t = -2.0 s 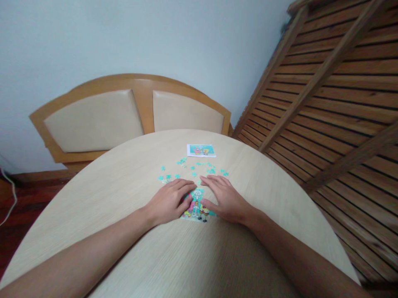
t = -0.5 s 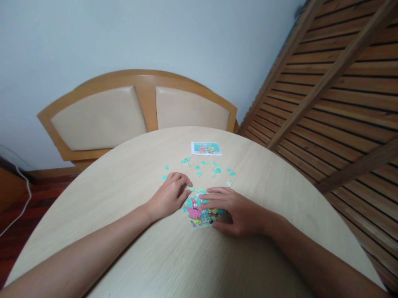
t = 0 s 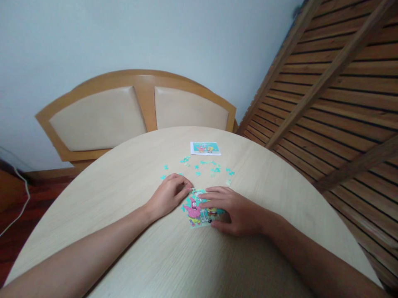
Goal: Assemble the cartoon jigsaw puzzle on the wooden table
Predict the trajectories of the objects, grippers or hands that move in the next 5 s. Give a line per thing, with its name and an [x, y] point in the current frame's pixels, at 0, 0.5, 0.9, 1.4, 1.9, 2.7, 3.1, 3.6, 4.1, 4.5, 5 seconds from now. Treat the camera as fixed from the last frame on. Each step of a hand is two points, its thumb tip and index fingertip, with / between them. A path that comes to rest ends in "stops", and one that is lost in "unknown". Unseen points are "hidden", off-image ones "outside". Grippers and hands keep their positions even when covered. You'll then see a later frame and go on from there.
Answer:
teal puzzle piece: hidden hidden hidden hidden hidden hidden [185, 171] [191, 183] [190, 184] [192, 183] [204, 194]
left hand: [192, 188]/[192, 191] [193, 189]/[194, 192] [194, 193]/[194, 195] [185, 187]/[189, 184] [178, 178]/[176, 167] [173, 166]/[173, 162] [181, 175]/[184, 170] [187, 186]/[194, 180] [188, 185]/[192, 178] [192, 184]/[193, 187] [204, 197]/[202, 191]
right hand: [215, 227]/[198, 207] [214, 227]/[198, 208] [214, 226]/[197, 207] [210, 220]/[198, 202] [209, 220]/[198, 202] [208, 220]/[198, 202] [209, 220]/[197, 202] [213, 219]/[201, 203] [215, 221]/[202, 204] [205, 211]/[198, 195] [208, 200]/[200, 194]

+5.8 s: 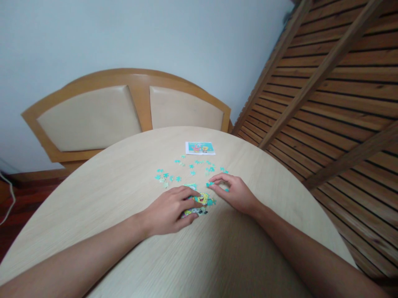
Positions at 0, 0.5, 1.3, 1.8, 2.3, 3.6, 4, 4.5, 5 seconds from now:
right hand: [209, 185]/[209, 183] [210, 186]/[207, 184] [211, 187]/[205, 183] [213, 186]/[205, 187] [213, 189]/[206, 191] [213, 186]/[205, 187] stops

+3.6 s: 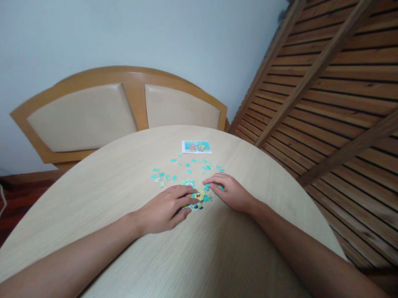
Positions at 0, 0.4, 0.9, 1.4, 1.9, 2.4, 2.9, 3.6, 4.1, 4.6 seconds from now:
teal puzzle piece: [206, 187] [206, 188] [205, 188] [204, 187] [200, 188] [194, 192] [194, 196] [196, 195] [183, 205] [182, 210]
left hand: [189, 211]/[202, 204] [191, 216]/[203, 207] [191, 216]/[203, 210] [192, 216]/[206, 209] [192, 199]/[195, 191] [193, 193]/[193, 195] [192, 193]/[192, 193] [195, 196]/[194, 194] [184, 200]/[186, 204] [185, 204]/[185, 206]
right hand: [209, 184]/[202, 185] [209, 185]/[202, 184] [208, 186]/[201, 186] [208, 186]/[200, 186] [205, 188]/[199, 187] [196, 195]/[196, 193] [196, 200]/[196, 199] [196, 197]/[194, 195] [195, 215]/[190, 207] [195, 216]/[188, 208]

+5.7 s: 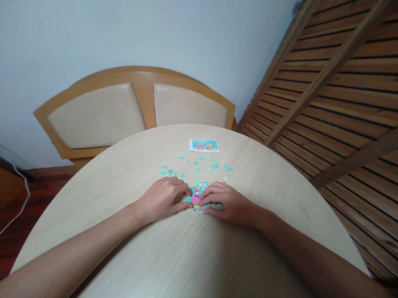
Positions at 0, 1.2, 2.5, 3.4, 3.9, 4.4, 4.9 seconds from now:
teal patterned puzzle piece: hidden hidden hidden [176, 174] [178, 175] [180, 178] [184, 185]
left hand: [192, 204]/[190, 197] [190, 202]/[193, 201] [178, 179]/[178, 173] [176, 176]/[178, 174] [177, 174]/[181, 175] [178, 176]/[180, 177] [182, 183]/[185, 185]
right hand: [203, 213]/[197, 206] [226, 180]/[225, 177] [227, 179]/[223, 177] [211, 200]/[204, 191] [211, 203]/[204, 193] stops

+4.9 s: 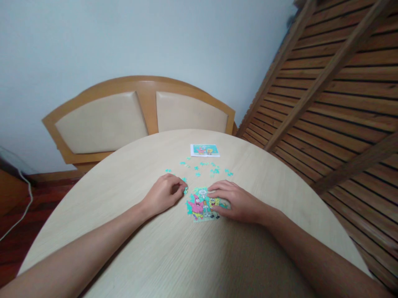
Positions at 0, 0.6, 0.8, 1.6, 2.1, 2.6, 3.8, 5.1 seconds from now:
partly assembled cartoon puzzle: [206, 205] [206, 205] [206, 205] [206, 205] [206, 205] [206, 205] [203, 204] [199, 195]
pale green puzzle piece: hidden hidden [173, 184] [172, 186] [178, 190] [177, 190] [197, 202] [211, 199]
left hand: [184, 188]/[186, 190] [180, 184]/[182, 181] [167, 176]/[170, 171] [172, 186]/[173, 186] [176, 190]/[179, 189] [178, 193]/[176, 191] [201, 209]/[198, 200] [198, 208]/[209, 200]
right hand: [212, 209]/[206, 198] [212, 209]/[206, 199] [214, 203]/[208, 195] [223, 185]/[220, 186] [221, 187]/[218, 188] [219, 189]/[216, 190] [204, 208]/[198, 201] [212, 198]/[213, 202]

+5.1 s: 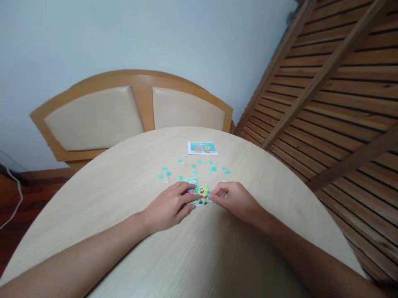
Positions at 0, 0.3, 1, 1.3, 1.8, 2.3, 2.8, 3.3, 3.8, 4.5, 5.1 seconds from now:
green and white puzzle piece: hidden hidden hidden hidden hidden hidden hidden hidden hidden [177, 187] [185, 193]
left hand: [194, 207]/[205, 198] [195, 208]/[205, 199] [196, 207]/[205, 198] [167, 177]/[169, 177] [167, 182]/[167, 181] [167, 183]/[166, 180] [166, 182]/[165, 181] [166, 183]/[165, 181] [166, 184]/[167, 182] [176, 183]/[178, 182] [185, 189]/[188, 185]

